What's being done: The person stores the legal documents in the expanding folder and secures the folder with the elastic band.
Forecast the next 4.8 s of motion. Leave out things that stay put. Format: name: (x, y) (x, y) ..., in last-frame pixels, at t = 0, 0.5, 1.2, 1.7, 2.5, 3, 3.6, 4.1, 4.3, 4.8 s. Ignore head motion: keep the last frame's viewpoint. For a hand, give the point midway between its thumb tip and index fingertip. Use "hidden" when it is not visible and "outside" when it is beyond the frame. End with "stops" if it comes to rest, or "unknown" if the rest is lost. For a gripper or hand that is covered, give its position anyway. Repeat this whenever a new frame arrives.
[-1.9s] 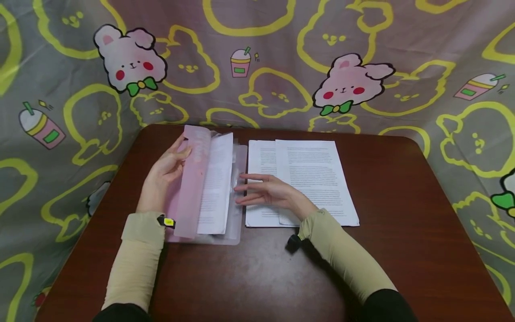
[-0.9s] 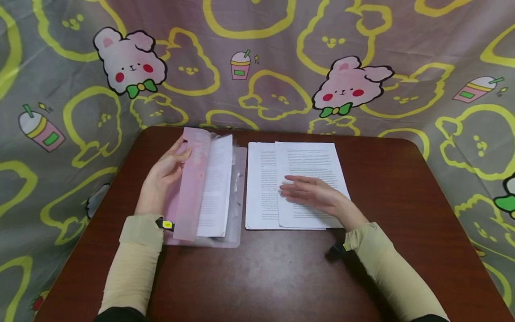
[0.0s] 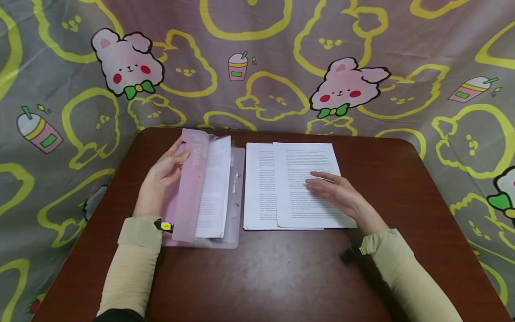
right hand: (313, 177) (325, 177) (334, 177) (333, 178) (339, 181) (339, 189) (346, 184) (342, 189) stops

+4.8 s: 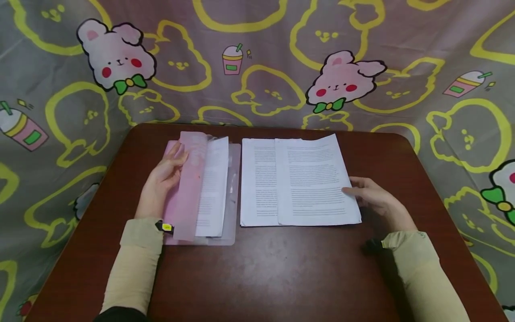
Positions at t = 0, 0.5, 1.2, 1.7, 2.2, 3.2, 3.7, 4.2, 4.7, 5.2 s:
printed white document: (313, 181) (311, 180) (299, 177) (290, 180) (282, 184) (273, 186) (271, 187) (272, 187) (267, 179) (256, 183)
right hand: (340, 184) (339, 187) (329, 187) (319, 189) (312, 191) (304, 192) (302, 192) (303, 193) (297, 189) (283, 194)

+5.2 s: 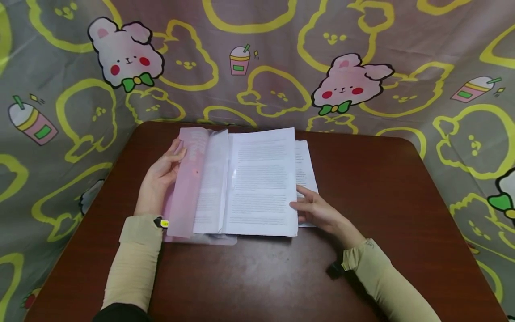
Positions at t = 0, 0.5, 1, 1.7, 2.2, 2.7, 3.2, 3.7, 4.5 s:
printed white document: (260, 183) (251, 183) (253, 185) (245, 185) (240, 184) (238, 185) stops
right hand: (287, 196) (276, 195) (278, 197) (269, 196) (262, 196) (260, 195) (254, 195) (250, 195) (249, 190)

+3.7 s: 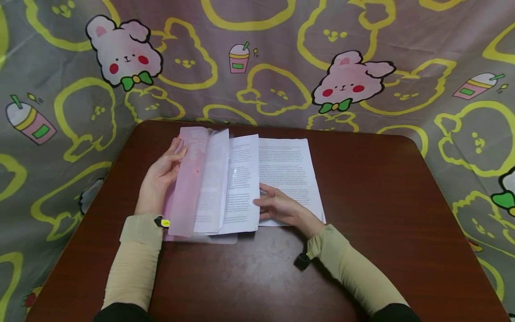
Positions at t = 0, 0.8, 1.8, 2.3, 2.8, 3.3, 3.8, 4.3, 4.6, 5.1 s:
printed white document: (235, 185) (234, 185) (234, 187) (230, 189) (228, 189) (226, 190) stops
right hand: (250, 194) (249, 189) (242, 190) (232, 190) (228, 191) (222, 195) (223, 199) (250, 193) (276, 188) (310, 182)

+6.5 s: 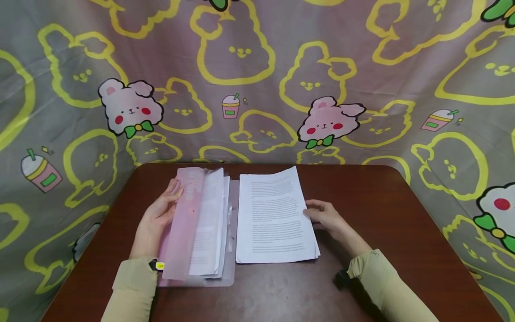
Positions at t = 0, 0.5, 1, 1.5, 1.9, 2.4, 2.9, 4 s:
printed white document: (273, 216) (273, 217) (275, 213) (278, 214) (274, 220) (266, 229) (256, 226) (248, 227)
right hand: (302, 208) (302, 211) (307, 208) (310, 210) (305, 214) (296, 221) (288, 219) (278, 226)

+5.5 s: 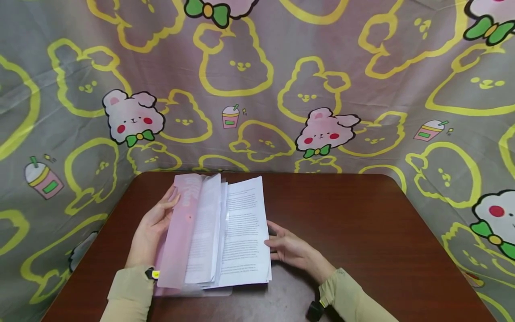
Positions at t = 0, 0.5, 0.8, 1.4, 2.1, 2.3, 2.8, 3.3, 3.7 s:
right hand: (261, 231) (262, 229) (260, 229) (253, 230) (249, 230) (247, 231) (242, 231) (239, 230) (238, 231)

